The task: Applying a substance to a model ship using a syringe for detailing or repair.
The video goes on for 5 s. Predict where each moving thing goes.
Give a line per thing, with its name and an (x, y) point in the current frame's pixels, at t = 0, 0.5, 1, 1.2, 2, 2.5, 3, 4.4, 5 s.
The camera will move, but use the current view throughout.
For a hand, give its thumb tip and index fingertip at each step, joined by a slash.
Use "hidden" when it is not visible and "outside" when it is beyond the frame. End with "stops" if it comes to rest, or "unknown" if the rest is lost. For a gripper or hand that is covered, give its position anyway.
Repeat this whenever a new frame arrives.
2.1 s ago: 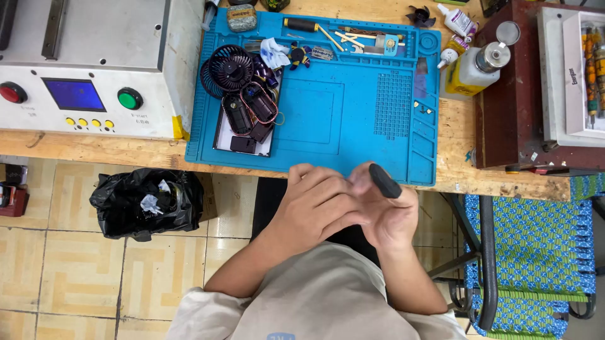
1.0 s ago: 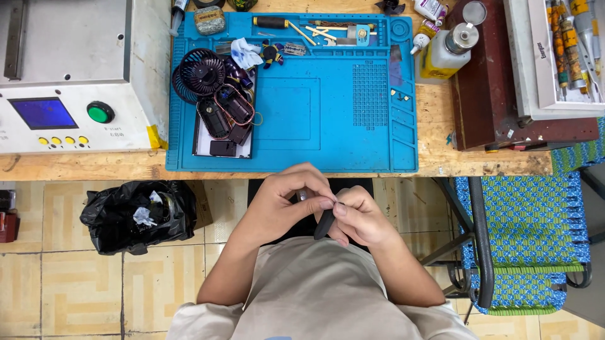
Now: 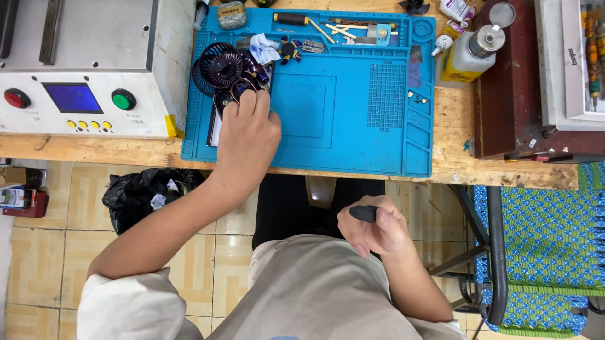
yellow rubber band: (302, 122) (330, 129) (362, 160) (364, 169) (385, 186) (361, 200) hidden (378, 179) (372, 178)
left hand: (262, 116)/(262, 126) (326, 128)/(328, 127) (357, 155)/(359, 153) (364, 174)/(361, 168) (349, 194)/(351, 196) (353, 170)/(357, 185) (363, 195)/(368, 190) (369, 188)/(367, 177) (372, 200)/(368, 195)
right hand: (378, 210)/(350, 208) (374, 177)/(363, 200) (366, 182)/(355, 192) (367, 176)/(355, 188) (420, 188)/(393, 173) (364, 219)/(347, 223) (343, 186)/(348, 180) (373, 189)/(355, 167) (392, 190)/(346, 164)

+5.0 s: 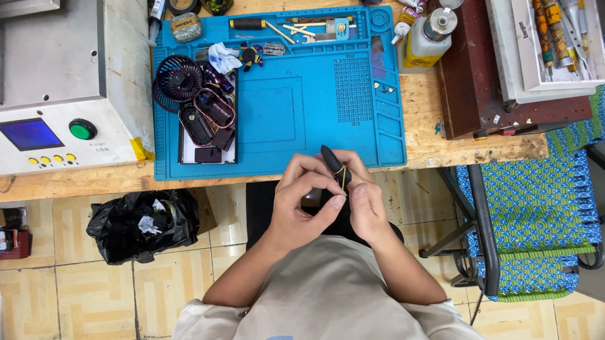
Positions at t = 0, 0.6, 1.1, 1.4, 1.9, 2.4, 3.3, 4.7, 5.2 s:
yellow rubber band: (341, 175) (367, 198) (363, 187) (360, 181) (355, 191) (351, 197) hidden (370, 103) (357, 108)
left hand: (344, 196)/(340, 192) (341, 190)/(346, 193) (339, 180)/(338, 180) (330, 178)/(319, 164) (355, 199)/(352, 181) (353, 205)/(353, 196) (253, 148)/(268, 179) (279, 169)/(273, 164) (265, 157)/(267, 157)
right hand: (361, 185)/(315, 164) (378, 210)/(355, 210) (323, 221)/(342, 191) (357, 220)/(334, 174) (360, 220)/(336, 184) (343, 229)/(322, 202) (382, 88)/(368, 104) (344, 109)/(354, 107) (332, 115)/(344, 102)

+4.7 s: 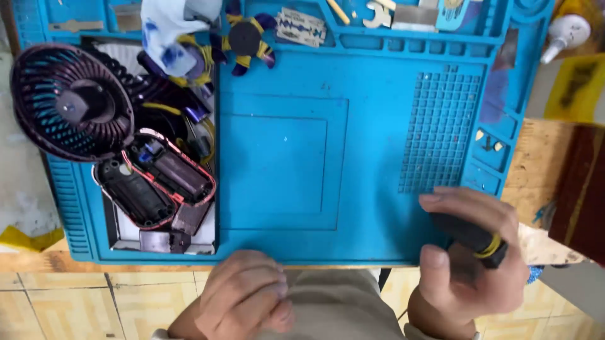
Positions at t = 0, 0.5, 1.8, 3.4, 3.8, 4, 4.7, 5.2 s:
wooden model ship: hidden hidden outside (524, 112) (356, 253) (352, 241) (354, 229) (354, 226)
yellow rubber band: (490, 248) (455, 238) hidden hidden (568, 288) (542, 265) (551, 243) (549, 246)
left hand: (292, 311)/(280, 287) (269, 297)/(272, 288) outside (192, 129)/(170, 98) (243, 236)/(239, 217) (244, 226)/(239, 212) (250, 227)/(241, 212) (243, 233)/(240, 208)
right hand: (434, 249)/(435, 209) (401, 235)/(417, 186) outside (576, 137)/outside (406, 288)/(512, 296) (400, 273)/(498, 278) (405, 257)/(503, 263) (406, 254)/(505, 267)

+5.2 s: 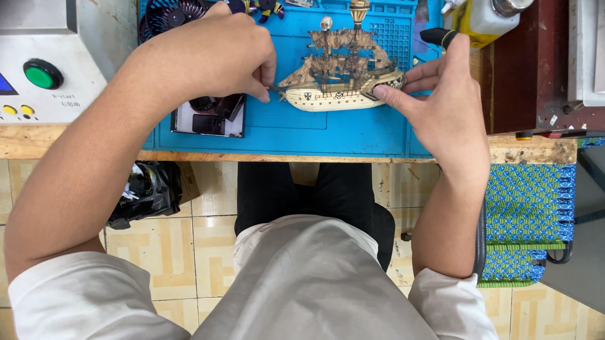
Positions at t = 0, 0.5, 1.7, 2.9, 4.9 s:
yellow rubber band: (448, 39) (467, 39) (340, 148) (321, 141) (528, 113)
left hand: (265, 103)/(263, 88) (252, 91)/(259, 73) (311, 139)/(303, 128) (269, 114)/(266, 99) unknown
right hand: (375, 88)/(432, 70) (406, 72)/(445, 55) (330, 153)/(334, 146) (295, 172)/(314, 130) (490, 104)/(510, 98)

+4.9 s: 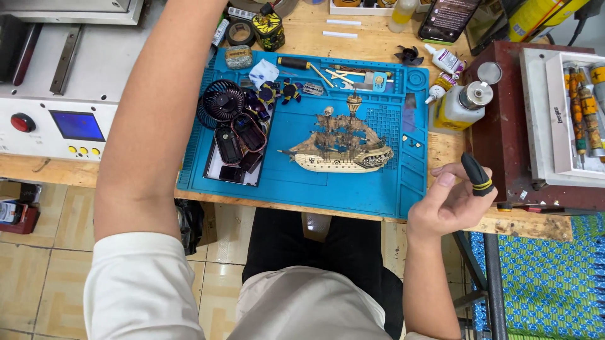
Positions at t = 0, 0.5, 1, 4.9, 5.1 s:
yellow rubber band: (482, 185) (486, 187) (486, 191) (424, 211) (422, 213)
right hand: (450, 175)/(467, 171) (455, 176)/(477, 173) (455, 179)/(476, 176) (400, 216)/(398, 207) (399, 217)/(395, 208)

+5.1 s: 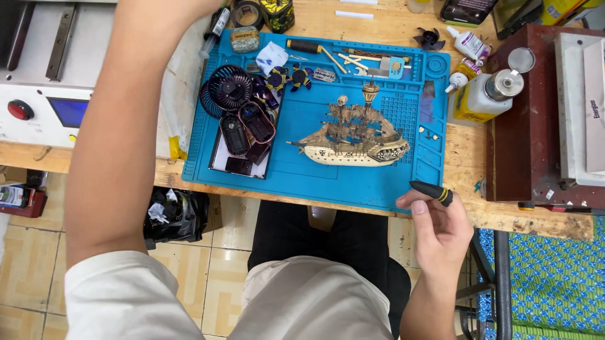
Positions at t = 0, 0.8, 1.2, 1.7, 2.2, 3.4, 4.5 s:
wooden model ship: (353, 139) (353, 139) (353, 139) (353, 139) (345, 129) (331, 115) (327, 115)
black syringe with white label: hidden (386, 156) (394, 206) (430, 174) (423, 160) (425, 200) (416, 193)
yellow rubber band: (444, 195) (424, 195) (419, 177) (456, 154) (449, 140) (450, 196) (440, 194)
right hand: (419, 200)/(415, 191) (400, 210)/(398, 189) (404, 204)/(396, 174) (398, 164)/(439, 159) (382, 152)/(436, 143) (490, 241)/(440, 176) (469, 231)/(430, 174)

